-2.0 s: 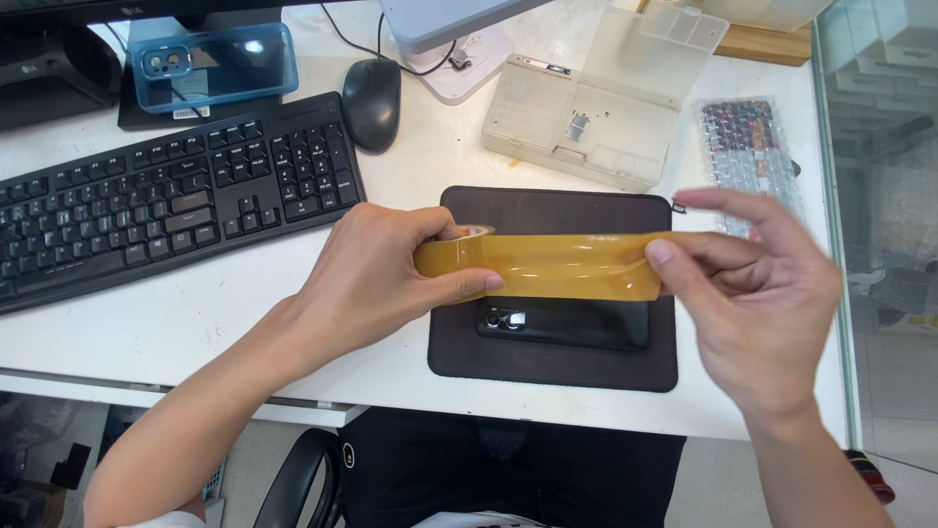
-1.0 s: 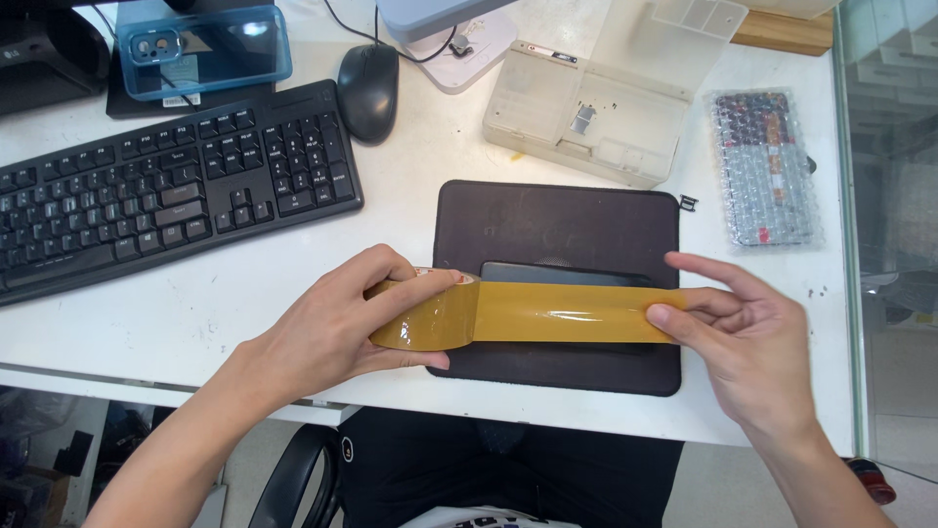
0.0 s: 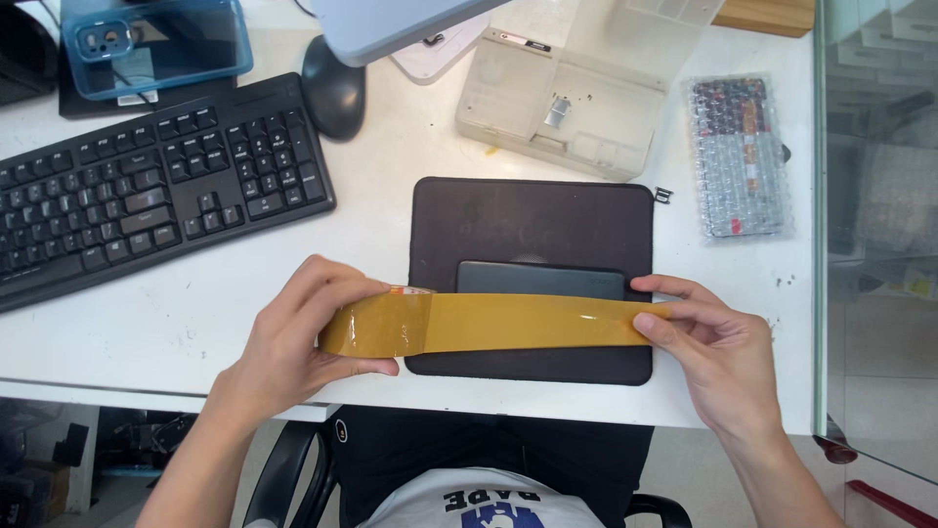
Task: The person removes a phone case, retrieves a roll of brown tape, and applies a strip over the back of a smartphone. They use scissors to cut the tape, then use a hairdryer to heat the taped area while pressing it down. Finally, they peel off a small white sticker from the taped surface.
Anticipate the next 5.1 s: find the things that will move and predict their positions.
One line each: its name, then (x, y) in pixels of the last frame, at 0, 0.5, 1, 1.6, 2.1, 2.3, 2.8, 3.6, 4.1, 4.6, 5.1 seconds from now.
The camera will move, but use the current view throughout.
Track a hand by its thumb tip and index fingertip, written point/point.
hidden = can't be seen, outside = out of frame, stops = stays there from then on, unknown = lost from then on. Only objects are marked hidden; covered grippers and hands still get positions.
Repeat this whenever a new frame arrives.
roll of brown tape: (374, 324) (376, 324) (375, 326) (372, 331) (370, 330) (373, 327) (377, 336) (384, 324) (381, 328) (407, 340) (532, 362)
left hand: (398, 378)/(386, 292) (396, 368)/(391, 290) (394, 367)/(388, 289) (391, 372)/(383, 294) (391, 373)/(386, 292) (394, 370)/(390, 285) (404, 378)/(391, 287) (406, 368)/(398, 280) (402, 375)/(399, 278) (436, 389)/(417, 273) (587, 454)/(588, 239)
right hand: (641, 325)/(637, 308) (618, 315)/(624, 301) (611, 320)/(624, 296) (610, 320)/(624, 295) (607, 322)/(624, 287) (607, 324)/(631, 285) (614, 324)/(627, 297) (566, 375)/(565, 338) (565, 377)/(565, 339) (526, 358)/(578, 290) (525, 333)/(635, 254)

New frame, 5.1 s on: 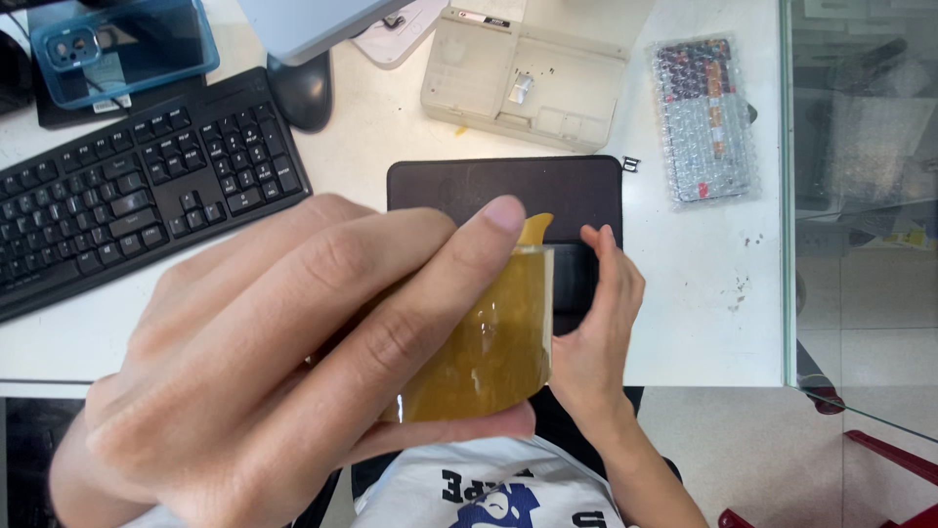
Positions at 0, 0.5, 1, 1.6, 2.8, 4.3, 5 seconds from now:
roll of brown tape: (462, 334) (456, 497) (321, 318) (331, 323) (328, 325) (320, 322) (319, 322)
left hand: (518, 415)/(505, 219) outside/(484, 346) (364, 359)/(337, 268) (366, 354)/(339, 285) (356, 355)/(332, 296) (346, 353)/(319, 289) (345, 358)/(317, 293)
right hand: (507, 310)/(606, 228) (511, 303)/(478, 272) (644, 296)/(648, 255) (617, 296)/(610, 293) (593, 300)/(609, 270) (579, 299)/(595, 285) (581, 297)/(603, 275)

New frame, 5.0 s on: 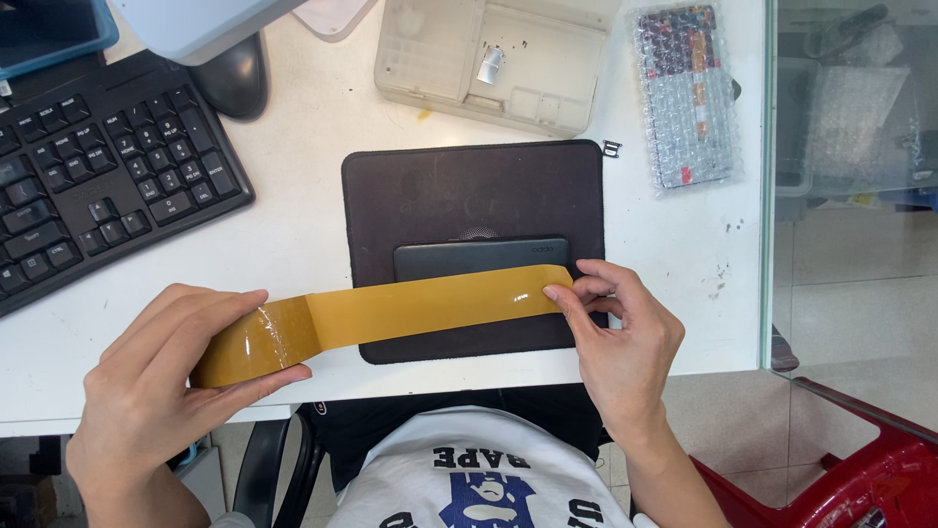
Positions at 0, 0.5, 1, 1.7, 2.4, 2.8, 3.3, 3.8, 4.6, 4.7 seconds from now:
left hand: (294, 374)/(253, 304) (295, 369)/(256, 301) (291, 369)/(254, 301) (298, 374)/(259, 304) (298, 374)/(265, 304) (296, 377)/(259, 304) (280, 389)/(242, 301) (282, 394)/(265, 297) (290, 372)/(271, 290) (289, 372)/(270, 291)
right hand: (556, 290)/(579, 266) (552, 293)/(575, 267) (557, 284)/(579, 240) (507, 348)/(528, 280) (489, 363)/(516, 282) (393, 382)/(422, 290) (389, 383)/(417, 292) (391, 380)/(414, 293) (396, 378)/(405, 296) (418, 372)/(429, 293)

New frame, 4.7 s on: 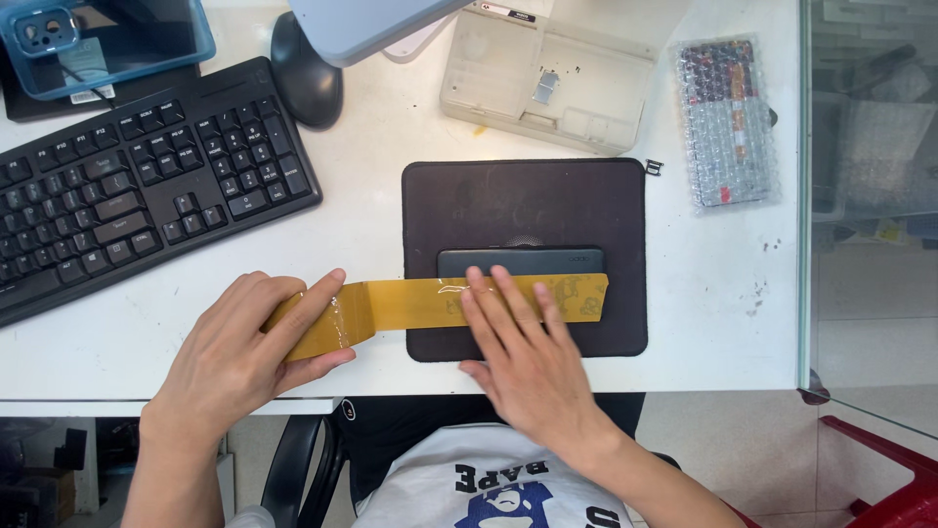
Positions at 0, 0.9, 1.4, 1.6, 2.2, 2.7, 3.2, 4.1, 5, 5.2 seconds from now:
roll of brown tape: (322, 320) (325, 309) (322, 315) (319, 313) (317, 308) (309, 309) (296, 307) (289, 319) stops
blue-handled scissors: hidden hidden hidden hidden hidden hidden hidden (541, 400) (548, 496) (473, 454)
white desk drawer: hidden hidden hidden hidden hidden hidden hidden (582, 479) (548, 527) (548, 527)
left hand: (349, 356)/(340, 278) (351, 350)/(334, 267) (356, 354)/(340, 273) (354, 352)/(340, 271) (344, 343)/(331, 269) (341, 345)/(316, 258) (310, 344)/(283, 250) (283, 335)/(272, 272) (310, 351)/(287, 276) (311, 351)/(287, 277)
right hand: (462, 365)/(476, 289) (490, 364)/(506, 295) (453, 364)/(458, 294) (451, 367)/(459, 295) (547, 380)/(571, 301) (575, 372)/(600, 297) (695, 401)/(713, 361) (634, 501)/(625, 471) outside/(547, 472) (475, 509)/(460, 451)

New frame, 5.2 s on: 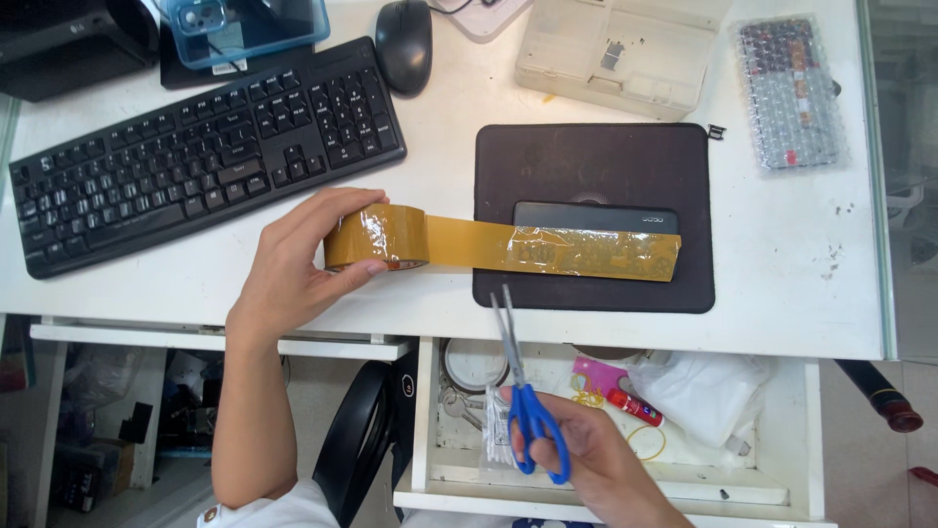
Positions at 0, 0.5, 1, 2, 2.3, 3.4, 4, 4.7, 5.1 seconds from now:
roll of brown tape: (375, 238) (373, 233) (373, 230) (372, 229) (360, 225) (323, 252) (127, 213) (273, 223) (260, 252)
blue-handled scissors: (525, 396) (513, 335) (514, 332) (510, 304) (508, 303) (742, 241) (736, 248) stops
left hand: (390, 266)/(378, 193) (387, 266)/(377, 195) (390, 259)/(375, 189) (388, 258)/(374, 187) (361, 250)/(345, 186) (246, 261)/(307, 217) (203, 253)/(130, 242) (301, 277)/(271, 247) (558, 299)/(571, 221)
right hand: (528, 440)/(511, 401) (506, 365)/(494, 360) (505, 353)/(509, 358) (499, 325)/(518, 332) (491, 325)/(513, 328) (747, 285)/(763, 263) (611, 384)/(610, 360) (650, 299)/(657, 245) (625, 300)/(627, 210)

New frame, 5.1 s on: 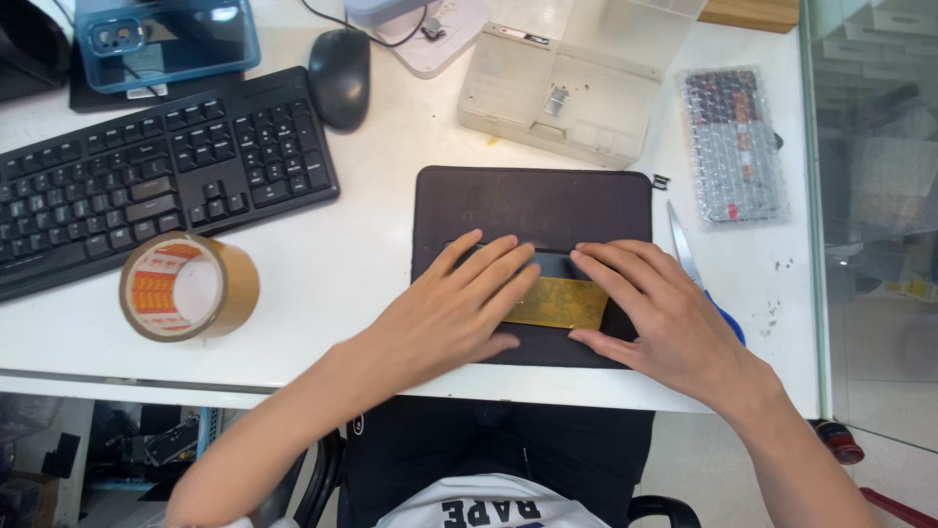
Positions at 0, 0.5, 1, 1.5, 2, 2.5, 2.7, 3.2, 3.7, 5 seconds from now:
black smartphone: (528, 287) (525, 320) (552, 291) (513, 290) (426, 249) (409, 245) (409, 241) (414, 246) (407, 240) (406, 242)
left hand: (506, 345)/(517, 269) (544, 323)/(538, 267) (549, 300)/(543, 275) (454, 260)/(455, 243) (413, 263)/(399, 232) (396, 260)/(388, 224) (394, 258)/(383, 222) (397, 264)/(389, 226) (390, 256)/(376, 219) (389, 252)/(379, 220)
right hand: (575, 346)/(575, 257) (592, 351)/(579, 266) (629, 345)/(602, 306) (661, 351)/(696, 306) (723, 362)/(730, 358) (659, 315)/(674, 312) (657, 314)/(669, 312) (679, 310)/(682, 303) (671, 312)/(679, 316) (666, 325)/(690, 322)

